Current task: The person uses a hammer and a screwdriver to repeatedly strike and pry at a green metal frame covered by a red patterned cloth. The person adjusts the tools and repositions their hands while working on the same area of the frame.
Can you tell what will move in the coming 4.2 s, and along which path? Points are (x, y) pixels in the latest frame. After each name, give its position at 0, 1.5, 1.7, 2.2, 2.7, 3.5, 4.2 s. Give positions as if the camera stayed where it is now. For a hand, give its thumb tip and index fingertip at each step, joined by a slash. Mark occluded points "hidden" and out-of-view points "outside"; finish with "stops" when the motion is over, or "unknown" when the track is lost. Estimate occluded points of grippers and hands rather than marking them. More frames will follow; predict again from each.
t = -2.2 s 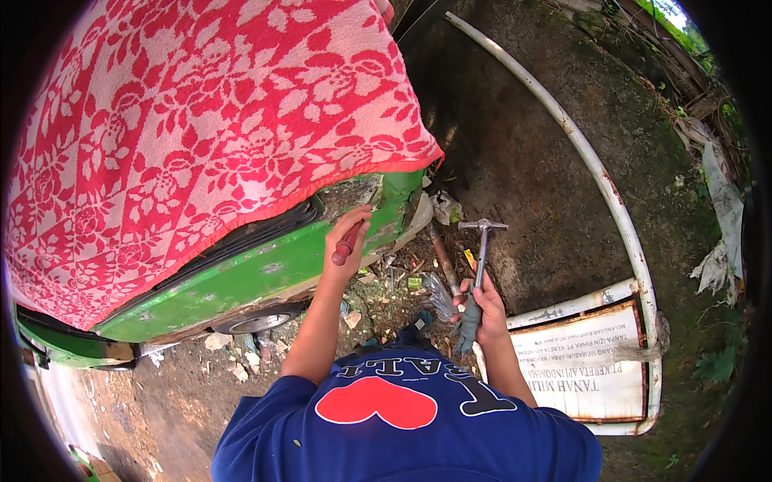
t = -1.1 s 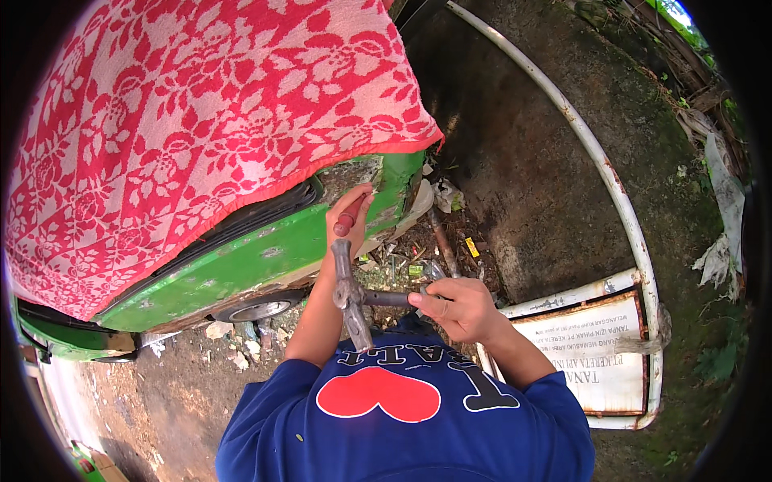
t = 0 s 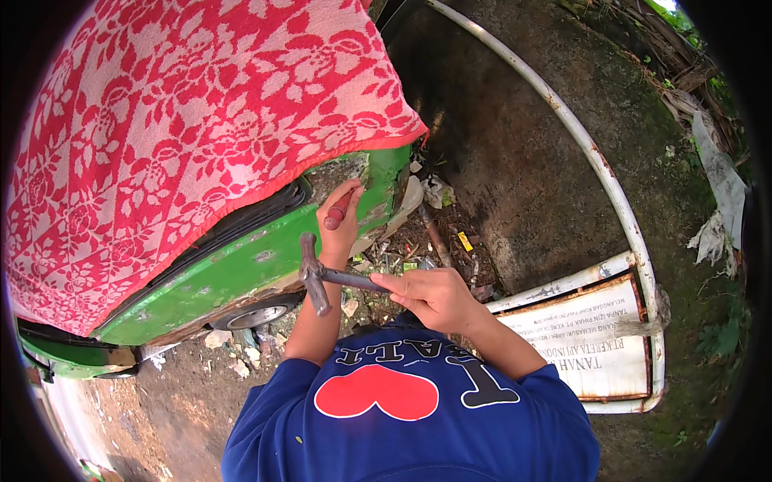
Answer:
metal hammer with wrapped grip: (358, 281) (353, 290) (354, 284) (362, 254) (370, 268) (384, 250) (353, 258)
right hand: (394, 292)/(373, 268) (390, 296)/(368, 272) (388, 299)/(369, 273) (392, 281)/(377, 251) (398, 289)/(386, 259) (406, 276)/(398, 249) (386, 286)/(366, 255)

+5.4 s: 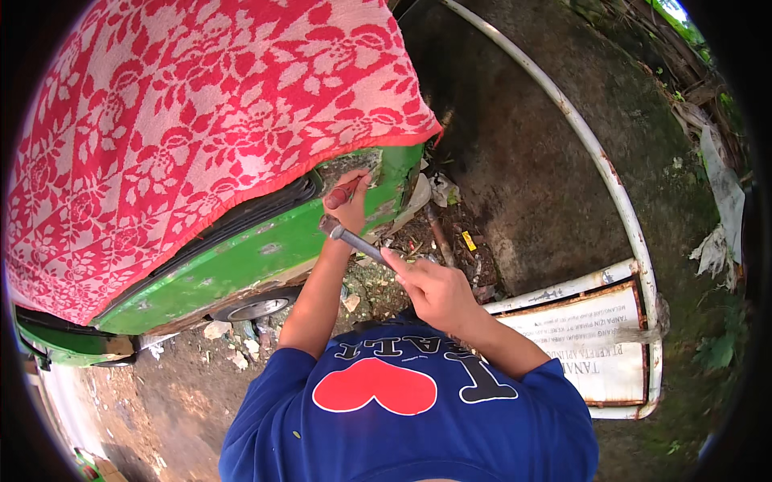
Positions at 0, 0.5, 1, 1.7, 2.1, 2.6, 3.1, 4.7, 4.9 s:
metal hammer with wrapped grip: (368, 249) (380, 247) (387, 241) (371, 237) (370, 261) (369, 251) (373, 269) (387, 256) (363, 274)
right hand: (407, 286)/(385, 256) (413, 279)/(398, 248) (417, 273)/(406, 245) (406, 269)/(387, 240) (413, 279)/(391, 253) (411, 279)/(389, 254) (399, 292)/(398, 272) (416, 288)/(404, 255) (401, 299)/(381, 269)

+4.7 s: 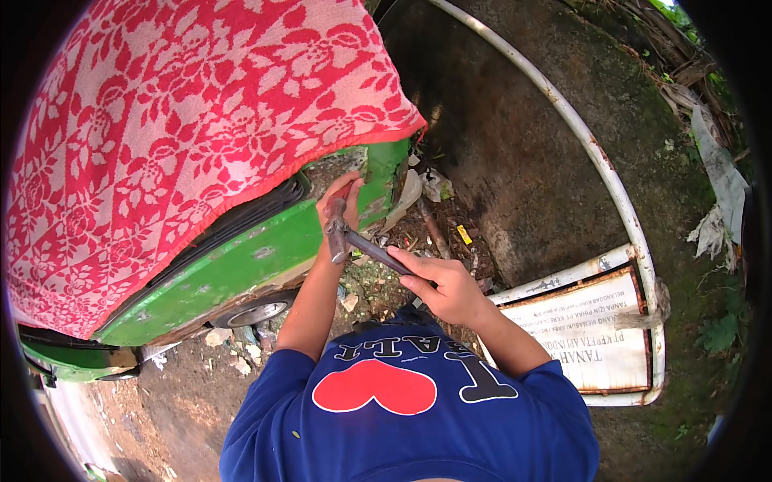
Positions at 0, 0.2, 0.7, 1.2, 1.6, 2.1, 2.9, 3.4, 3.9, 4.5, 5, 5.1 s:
metal hammer with wrapped grip: (375, 252) (351, 270) (356, 255) (362, 240) (384, 240) (384, 240) (350, 258) (359, 245) (376, 252) (379, 249) stops
red-handled screwdriver: (343, 193) (339, 189) (339, 192) (339, 185) (335, 192) (333, 199) (331, 198) (331, 190) (328, 199) (331, 201) stops
left hand: (359, 181)/(355, 175) (357, 175)/(355, 169) (359, 179)/(354, 173) (358, 173)/(355, 169) (350, 179)/(348, 171) (352, 183)/(347, 175) (349, 182)/(347, 176) (352, 176)/(349, 171) (344, 182)/(340, 176) (349, 183)/(346, 176) (354, 186)/(350, 180) (356, 186)/(352, 180)
right hand: (406, 283)/(392, 250) (391, 293)/(368, 264) (391, 286)/(372, 252) (397, 272)/(381, 243) (409, 273)/(397, 240) (410, 271)/(398, 239) (387, 285)/(366, 255) (393, 270)/(371, 242) (410, 280)/(394, 251) (411, 277)/(397, 247) (408, 274)/(394, 244) (407, 272)/(393, 242)

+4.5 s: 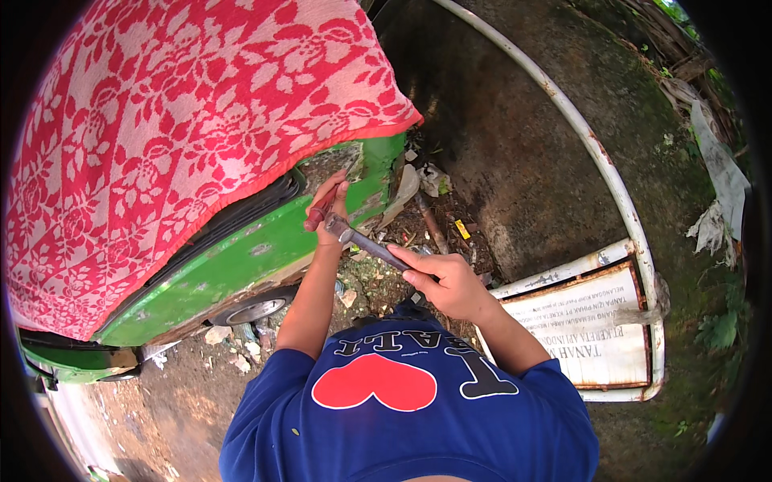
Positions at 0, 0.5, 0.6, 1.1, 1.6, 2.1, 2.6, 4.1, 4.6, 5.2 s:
metal hammer with wrapped grip: (375, 249) (374, 246) (374, 246) (368, 246) (368, 244) (354, 242) (346, 264) (341, 274) (350, 260) (375, 244)
right hand: (408, 277)/(393, 247) (404, 274)/(390, 245) (403, 273)/(389, 242) (399, 275)/(386, 245) (399, 274)/(383, 244) (385, 268)/(366, 237) (383, 290)/(363, 260) (382, 291)/(361, 261) (389, 290)/(367, 263) (405, 274)/(393, 243)

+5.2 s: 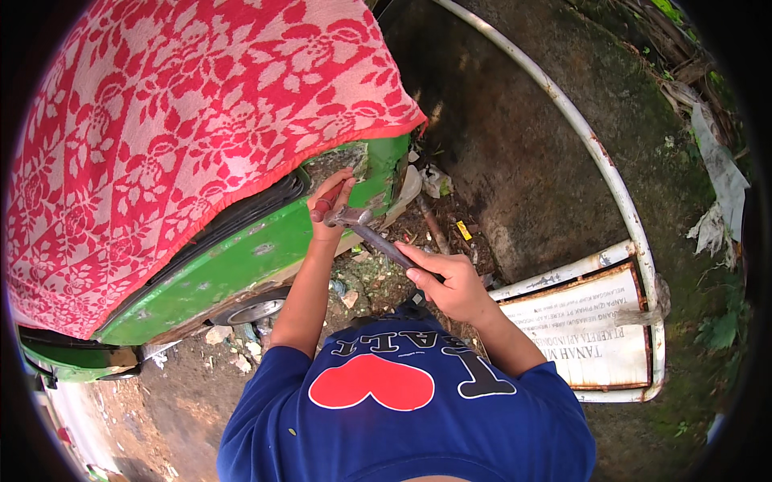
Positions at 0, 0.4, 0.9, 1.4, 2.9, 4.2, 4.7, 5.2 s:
metal hammer with wrapped grip: (381, 243) (380, 244) (367, 248) (340, 264) (378, 255) (364, 246) (364, 257) (444, 237)
right hand: (411, 274)/(399, 243) (408, 274)/(396, 241) (396, 272)/(383, 242) (400, 279)/(364, 264) (415, 279)/(403, 255) (414, 275)/(384, 253) (418, 275)/(385, 255) (453, 264)/(453, 237)

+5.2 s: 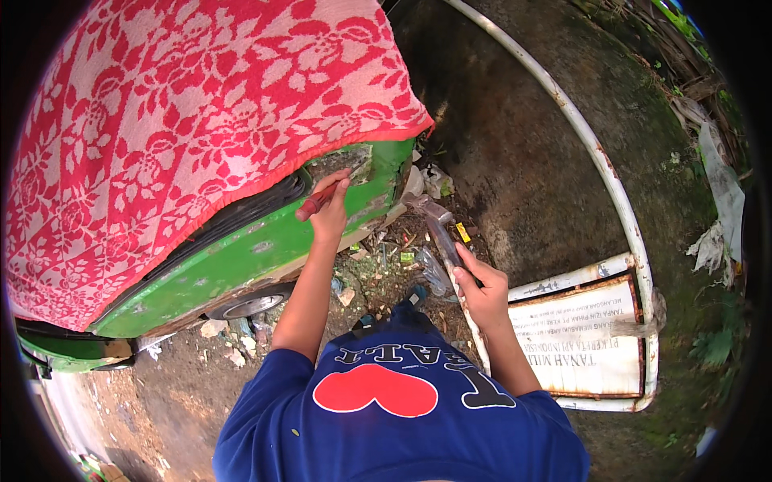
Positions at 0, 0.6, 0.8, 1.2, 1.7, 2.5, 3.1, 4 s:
metal hammer with wrapped grip: (446, 245) (454, 233) (439, 233) (424, 246) (409, 283) (310, 307) (348, 286) (392, 302)
red-handled screwdriver: (324, 196) (320, 215) (318, 215) (319, 206) (330, 217) (338, 209) (331, 211) (326, 191)
left hand: (346, 181)/(345, 173) (347, 199)/(341, 195) (341, 204)/(337, 203) (339, 199)/(341, 193) (350, 207)/(350, 203) (358, 199)/(355, 195) (350, 201)/(352, 197) (346, 184)/(349, 178)
right hand: (454, 272)/(456, 245) (460, 256)/(460, 236) (444, 254)/(445, 235) (416, 268)/(426, 253) (398, 305)/(400, 299) (330, 318)/(331, 300) (355, 308)/(362, 293) (386, 320)/(394, 309)

